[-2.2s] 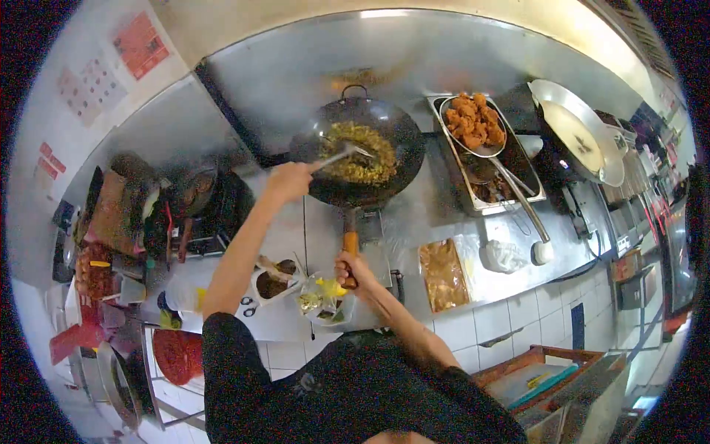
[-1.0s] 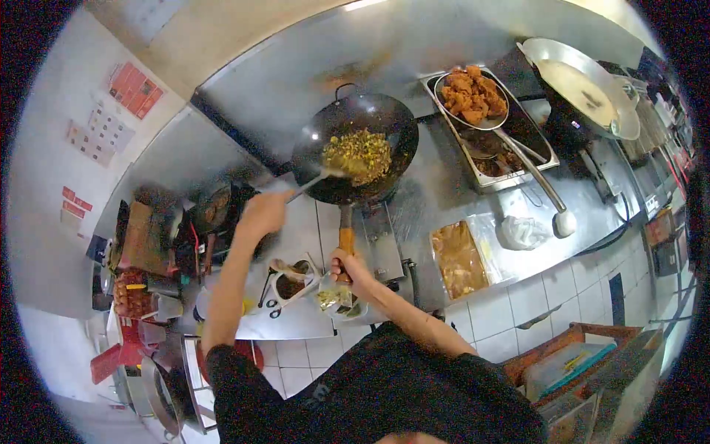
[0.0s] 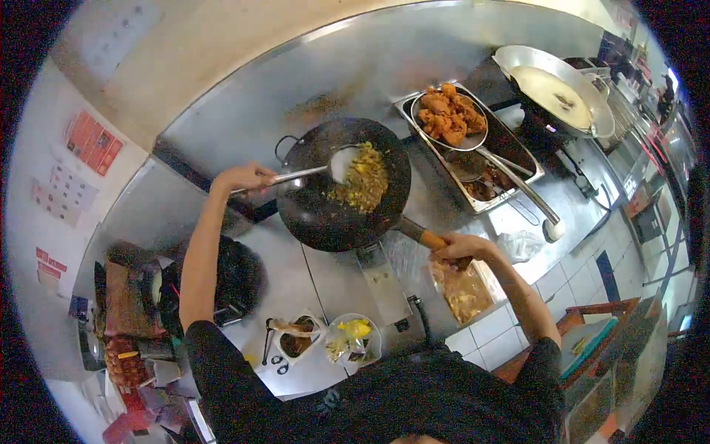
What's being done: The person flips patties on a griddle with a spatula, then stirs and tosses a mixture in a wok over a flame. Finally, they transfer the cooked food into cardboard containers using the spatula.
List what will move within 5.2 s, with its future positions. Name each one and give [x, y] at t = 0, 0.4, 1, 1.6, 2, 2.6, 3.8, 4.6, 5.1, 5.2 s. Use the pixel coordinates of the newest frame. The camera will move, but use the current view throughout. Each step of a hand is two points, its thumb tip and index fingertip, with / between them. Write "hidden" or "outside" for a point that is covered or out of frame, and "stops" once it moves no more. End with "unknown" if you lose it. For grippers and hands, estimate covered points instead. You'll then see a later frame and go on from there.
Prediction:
black wok with wooden handle: [344, 184] [346, 189] [342, 205] [356, 206] [366, 204] [363, 209] [355, 202] [365, 199] [352, 193] [359, 197]
long metal spatula: [308, 172] [339, 166] [310, 233] [342, 204] [337, 237] [301, 219] [322, 234] [326, 235] [327, 236] [328, 251]
left hand: [271, 183]/[274, 179] [286, 166]/[298, 158] [273, 259]/[282, 244] [311, 239]/[317, 220] [301, 271]/[305, 249] [274, 253]/[277, 232] [282, 275]/[291, 252] [288, 266]/[298, 239] [296, 274]/[304, 250] [294, 292]/[304, 264]
right hand: [430, 260]/[435, 257] [453, 223]/[465, 221] [389, 300]/[397, 307] [374, 318]/[370, 317] [439, 326]/[435, 326] [367, 315]/[366, 326] [334, 333]/[337, 338] [361, 326]/[354, 321] [364, 325]/[363, 313] [370, 323]/[368, 313]

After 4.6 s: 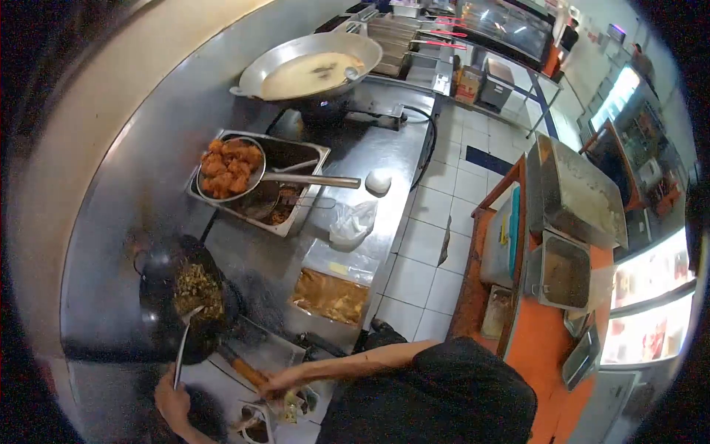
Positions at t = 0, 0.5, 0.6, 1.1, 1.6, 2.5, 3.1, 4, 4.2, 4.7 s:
black wok with wooden handle: [183, 300] [174, 302] [177, 303] [181, 302] [179, 306] [169, 296] [181, 299] [172, 315] [173, 312] [172, 307]
long metal spatula: [183, 344] [183, 345] [182, 358] [187, 346] [174, 333] [143, 299] [154, 341] [212, 364] [219, 358] [210, 368]
left hand: [179, 384]/[169, 360] [187, 385]/[179, 365] [185, 400]/[177, 378] [191, 388]/[184, 372] [178, 371]/[170, 357] [126, 324]/[130, 326] [133, 370]/[134, 353] [259, 391]/[270, 388] [266, 390]/[278, 389] [239, 415]/[233, 411]
right hand: [257, 393]/[256, 390] [261, 389]/[258, 379] [260, 386]/[258, 377] [264, 389]/[261, 381] [252, 406]/[252, 401] [264, 291]/[269, 289] [252, 216]/[259, 226] [257, 370]/[263, 370] stops

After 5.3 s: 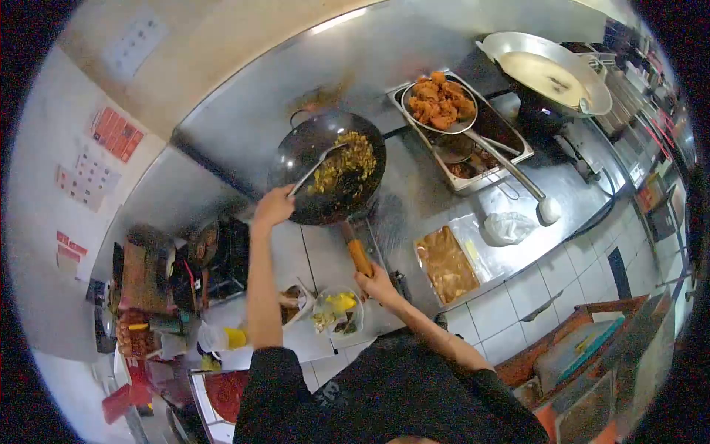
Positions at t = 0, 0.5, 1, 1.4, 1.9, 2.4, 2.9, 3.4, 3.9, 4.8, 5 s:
black wok with wooden handle: [328, 168] [328, 171] [327, 173] [325, 174] [320, 178] [320, 179] [321, 177] [323, 179] [324, 173] [327, 179] [328, 178]
long metal spatula: [312, 171] [308, 216] [308, 230] [293, 212] [300, 198] [292, 207] [304, 208] [297, 190] [300, 210] [303, 186] [294, 200]
left hand: [292, 198]/[295, 185] [282, 249]/[289, 236] [288, 260]/[289, 247] [269, 242]/[277, 228] [285, 223]/[289, 212] [271, 228]/[277, 214] [278, 232]/[282, 221] [278, 219]/[282, 208] [267, 230]/[279, 217] [284, 213]/[289, 199] [264, 219]/[274, 206]
right hand: [355, 270]/[359, 270] [346, 275]/[350, 275] [343, 279]/[346, 276] [340, 287]/[344, 283] [321, 280]/[327, 280] [315, 284]/[321, 285] [328, 281]/[336, 282] [324, 286]/[327, 287] [339, 277]/[343, 281] [318, 290]/[323, 290] [328, 284]/[332, 285]

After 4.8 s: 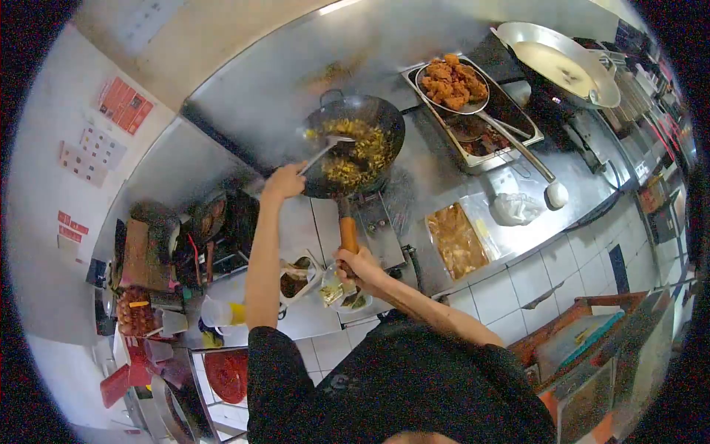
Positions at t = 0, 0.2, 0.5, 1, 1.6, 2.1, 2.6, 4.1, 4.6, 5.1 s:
black wok with wooden handle: [346, 147] [346, 146] [346, 142] [346, 145] [346, 145] [341, 143] [333, 157] [460, 284] [454, 280] [473, 270]
long metal spatula: [319, 154] [310, 168] [311, 175] [312, 178] [299, 194] [310, 220] [301, 229] [420, 272] [404, 261] [407, 253]
left hand: [299, 181]/[304, 168] [279, 186]/[289, 173] [286, 186]/[296, 172] [289, 203]/[293, 190] [308, 243]/[320, 247] [309, 266]/[318, 275] [306, 287]/[319, 291] [371, 302]/[371, 306] [358, 290]/[357, 294] [366, 288]/[365, 292]
right hand: [335, 256]/[339, 257] [345, 250]/[348, 252] [345, 250]/[351, 252] [375, 266]/[370, 273] [397, 271]/[388, 279] [363, 235]/[355, 250] [335, 251]/[343, 256] [387, 333]/[392, 338] [384, 324]/[387, 328] [383, 330]/[384, 334]

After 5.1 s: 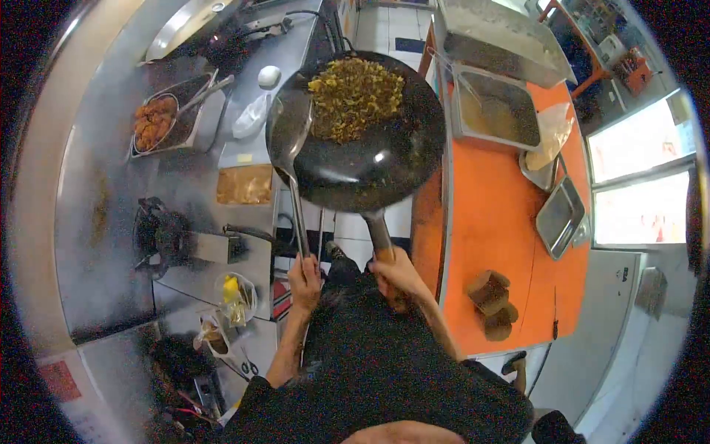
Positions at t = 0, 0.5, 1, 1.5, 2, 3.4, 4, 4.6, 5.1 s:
black wok with wooden handle: [355, 132] [354, 142] [364, 143] [427, 241] [462, 259] [468, 249] [469, 255] stops
long metal spatula: [294, 189] [302, 186] [300, 200] [346, 231] [409, 217] [477, 230] [449, 237] [435, 238] [423, 234]
left hand: [308, 257]/[315, 264] [313, 260]/[317, 262] [309, 275]/[310, 276] [290, 264]/[301, 240] [367, 202]/[386, 194] [452, 211]/[463, 211] [418, 222]/[432, 216] [405, 226]/[422, 221] [390, 227]/[404, 217]
right hand: [372, 264]/[377, 266] [371, 251]/[378, 255] [371, 259]/[378, 263] [392, 334]/[399, 332] [394, 326]/[400, 330] [394, 311]/[399, 313] stops

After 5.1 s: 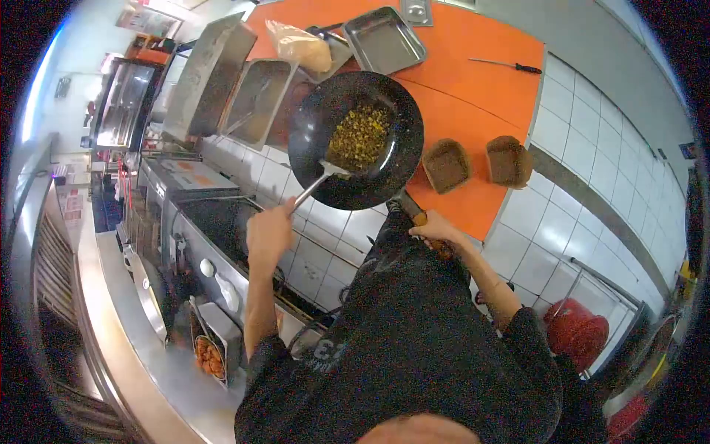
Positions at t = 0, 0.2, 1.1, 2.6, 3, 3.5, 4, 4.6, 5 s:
long metal spatula: [314, 185] [317, 189] [326, 187] [384, 177] [397, 179] [290, 195] [306, 153] [334, 187] [353, 188]
left hand: [289, 216]/[291, 199] [294, 219]/[296, 201] [311, 208]/[320, 216] [340, 208]/[336, 203] [355, 215]/[350, 205] [271, 226]/[273, 233] [286, 170]/[287, 178] [314, 223]/[321, 231] [330, 232]/[336, 239]
right hand: [411, 232]/[422, 231] [410, 231]/[421, 231] [419, 227]/[424, 226] [469, 161]/[472, 170] [473, 160]/[475, 168] [423, 220]/[434, 216] [435, 219]/[444, 217] [424, 215]/[441, 215] [466, 170]/[476, 182]

